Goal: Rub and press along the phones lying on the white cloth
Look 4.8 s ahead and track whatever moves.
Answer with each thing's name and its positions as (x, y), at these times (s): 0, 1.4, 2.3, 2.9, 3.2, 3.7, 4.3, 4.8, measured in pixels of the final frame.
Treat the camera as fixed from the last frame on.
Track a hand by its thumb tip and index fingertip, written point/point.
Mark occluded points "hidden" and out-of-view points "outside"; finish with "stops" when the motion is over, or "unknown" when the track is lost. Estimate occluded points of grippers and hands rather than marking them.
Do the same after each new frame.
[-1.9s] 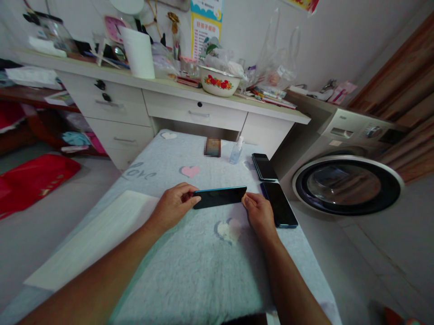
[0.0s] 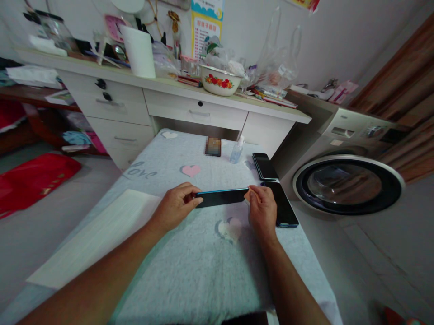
right hand: (254, 192)/(248, 187) (239, 192)/(233, 194) (211, 200)/(206, 202) (218, 199)/(211, 199) (209, 203)/(201, 201) (208, 205)/(198, 200) (233, 194)/(227, 194) (247, 190)/(243, 186)

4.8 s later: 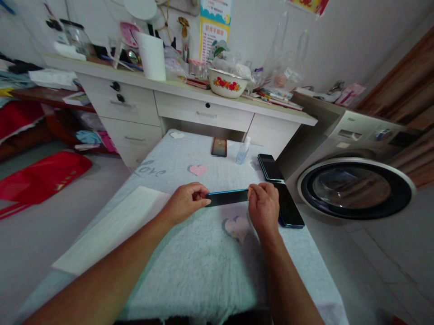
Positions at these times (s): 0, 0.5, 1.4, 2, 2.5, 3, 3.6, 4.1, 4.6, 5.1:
right hand: (253, 189)/(249, 186) (260, 190)/(254, 187) (259, 196)/(252, 200) (256, 192)/(252, 190) (254, 189)/(253, 186) (254, 189)/(252, 188) (254, 193)/(250, 195) (257, 189)/(254, 185) unknown

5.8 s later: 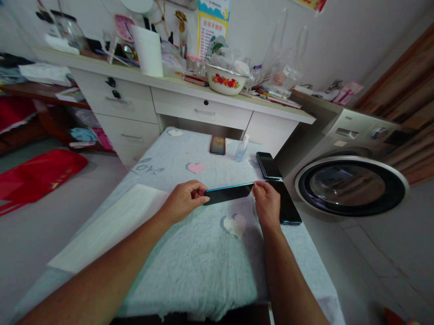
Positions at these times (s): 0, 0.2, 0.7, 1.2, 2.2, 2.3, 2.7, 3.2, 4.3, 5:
right hand: (255, 186)/(253, 185) (255, 185)/(253, 184) (253, 195)/(246, 196) (254, 193)/(248, 192) (247, 189)/(239, 183) (244, 190)/(235, 184) (231, 193)/(221, 188) (219, 197)/(209, 195) (239, 194)/(229, 189) (253, 185)/(247, 182)

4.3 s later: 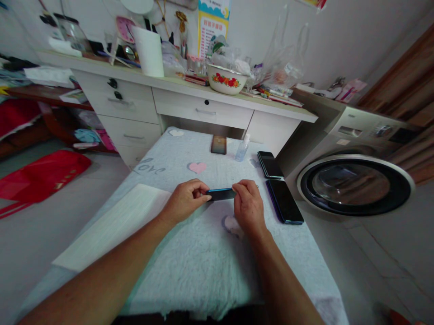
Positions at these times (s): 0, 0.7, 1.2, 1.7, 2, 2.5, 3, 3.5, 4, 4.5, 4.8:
right hand: (240, 193)/(230, 188) (254, 185)/(248, 182) (257, 184)/(253, 181) (255, 192)/(249, 195) (256, 191)/(250, 190) (254, 192)/(248, 194) (261, 186)/(256, 180) (264, 186)/(259, 177) (263, 187)/(256, 179) (263, 188)/(256, 178) (254, 191)/(245, 179)

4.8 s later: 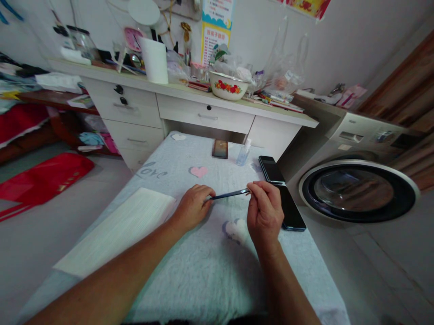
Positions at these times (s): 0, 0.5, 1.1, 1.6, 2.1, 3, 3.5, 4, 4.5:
left hand: (213, 201)/(216, 200) (219, 200)/(220, 197) (219, 198)/(221, 195) (221, 200)/(222, 196) (220, 199)/(221, 196) (221, 199)/(222, 197) (219, 198)/(222, 196) (221, 200)/(223, 198) (218, 196)/(220, 193)
right hand: (255, 197)/(246, 185) (240, 199)/(230, 188) (252, 195)/(244, 186) (237, 202)/(229, 191) (241, 203)/(233, 191) (236, 206)/(226, 195) (249, 200)/(241, 189) (233, 208)/(223, 196) (248, 200)/(240, 189)

